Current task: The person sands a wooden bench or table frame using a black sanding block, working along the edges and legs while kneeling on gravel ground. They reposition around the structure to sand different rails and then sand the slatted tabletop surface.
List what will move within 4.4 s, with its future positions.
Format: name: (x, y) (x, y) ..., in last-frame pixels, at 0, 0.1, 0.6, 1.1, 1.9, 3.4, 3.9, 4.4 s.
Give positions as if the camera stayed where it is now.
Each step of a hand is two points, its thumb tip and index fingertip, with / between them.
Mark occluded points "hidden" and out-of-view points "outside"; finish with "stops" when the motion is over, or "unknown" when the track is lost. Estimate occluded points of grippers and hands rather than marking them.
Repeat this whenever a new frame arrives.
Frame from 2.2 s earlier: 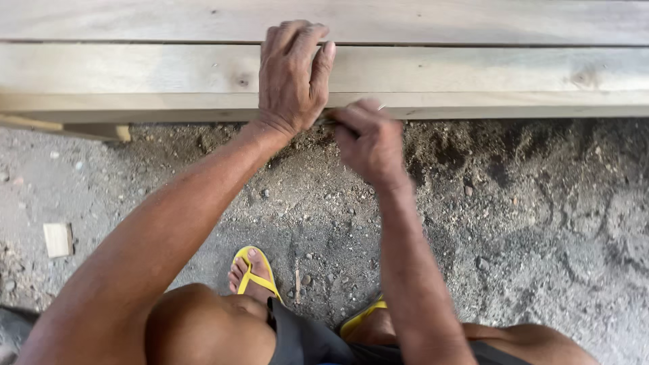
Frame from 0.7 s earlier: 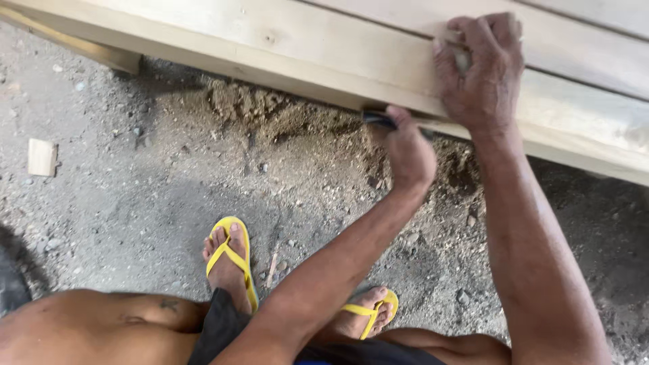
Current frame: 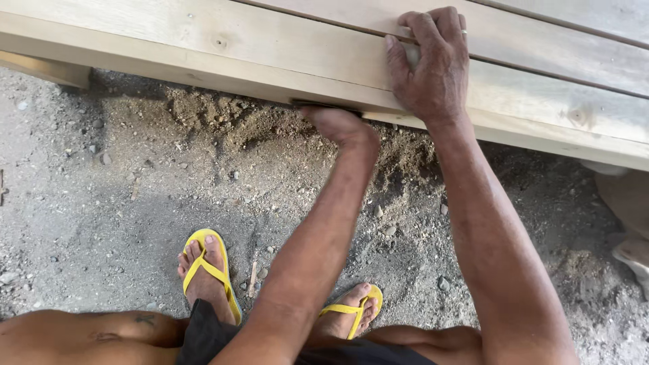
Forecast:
black sandpaper sheet: (327, 105) (353, 110) (317, 101) (190, 75) (203, 67) (243, 80) (233, 63) (226, 59)
left hand: (299, 107)/(316, 94) (330, 112)/(336, 105) (284, 113)/(295, 100) (215, 91)/(229, 70) (198, 78)/(216, 62) (220, 73)/(224, 78) (205, 67)/(199, 65) (197, 70)/(190, 72)
right hand: (399, 41)/(405, 31) (399, 41)/(407, 32) (407, 44)/(408, 30) (412, 46)/(409, 30) (427, 47)/(420, 32) (432, 47)/(432, 32) (442, 52)/(436, 36) (446, 50)/(440, 39)

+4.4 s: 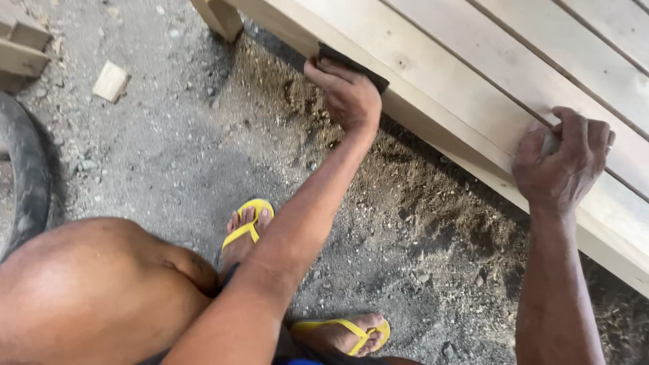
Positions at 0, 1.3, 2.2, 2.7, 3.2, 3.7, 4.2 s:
black sandpaper sheet: (354, 66) (217, 35) outside outside outside outside outside
left hand: (328, 65)/(316, 63) (191, 14)/(196, 24) outside outside outside outside outside
right hand: (549, 142)/(549, 130) (293, 75)/outside (316, 62)/outside (299, 32)/outside (301, 31)/outside (296, 29)/outside (261, 18)/outside

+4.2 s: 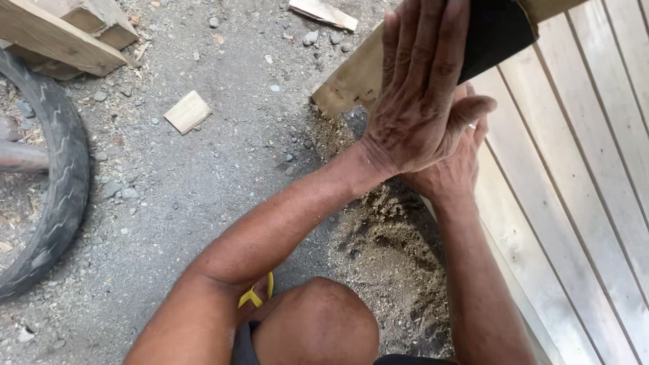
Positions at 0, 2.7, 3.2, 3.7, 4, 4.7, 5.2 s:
black sandpaper sheet: (492, 35) hidden hidden (470, 6) outside (465, 32) (429, 16)
right hand: (380, 133)/(434, 74) (386, 136)/(422, 69) (386, 137)/(421, 70) (382, 138)/(417, 71) (378, 137)/(413, 71) (369, 146)/(399, 93) (370, 146)/(396, 92)

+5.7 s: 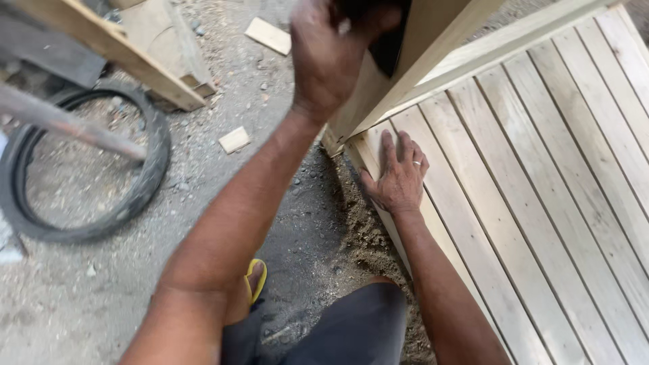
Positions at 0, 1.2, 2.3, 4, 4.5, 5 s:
black sandpaper sheet: (383, 30) (355, 123) (361, 121) (361, 91) (351, 123) (376, 61)
left hand: (382, 30)/(376, 12) (370, 120)/(365, 113) (377, 119)/(367, 111) (380, 90)/(377, 80) (369, 119)/(365, 112) (372, 96)/(371, 80)

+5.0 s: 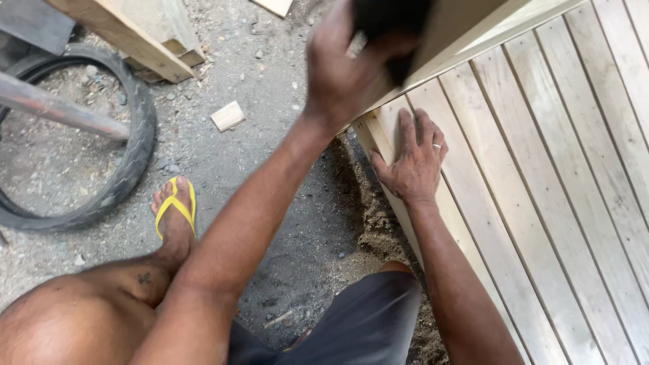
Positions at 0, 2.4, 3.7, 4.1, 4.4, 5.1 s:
black sandpaper sheet: (393, 25) hidden (335, 65) (375, 70) (355, 85) (380, 77)
left hand: (388, 67)/(387, 48) (434, 32)/(427, 11) (333, 60)/(336, 65) (354, 57)/(369, 53) (350, 65)/(364, 63) (357, 44)/(378, 60)
right hand: (373, 156)/(404, 111) (374, 155)/(406, 111) (374, 160)/(411, 117) (377, 159)/(421, 121) (379, 162)/(424, 125) (375, 165)/(424, 126)

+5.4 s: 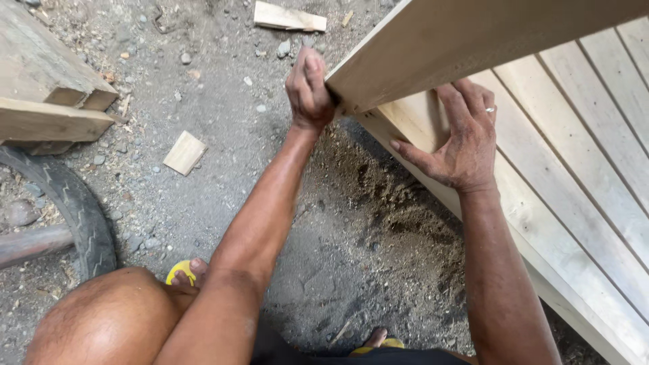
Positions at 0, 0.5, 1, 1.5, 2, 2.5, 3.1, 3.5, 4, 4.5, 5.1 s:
black sandpaper sheet: (333, 95) (345, 88) (333, 93) (340, 82) (345, 90) (355, 88) (338, 79) (381, 72) (390, 69) (394, 73) (395, 67)
left hand: (308, 49)/(324, 65) (316, 41)/(336, 59) (323, 53)/(335, 63) (319, 39)/(336, 57) (325, 48)/(338, 59) (329, 47)/(345, 57) (322, 41)/(336, 60) (367, 61)/(359, 37) (349, 38)/(364, 45) (346, 44)/(365, 44) (348, 35)/(369, 34)
right hand: (395, 146)/(432, 80) (395, 148)/(433, 81) (396, 147)/(437, 79) (398, 148)/(438, 83) (399, 149)/(438, 86) (400, 149)/(439, 88) (403, 148)/(441, 86) (403, 148)/(442, 86) (405, 148)/(443, 93) stops

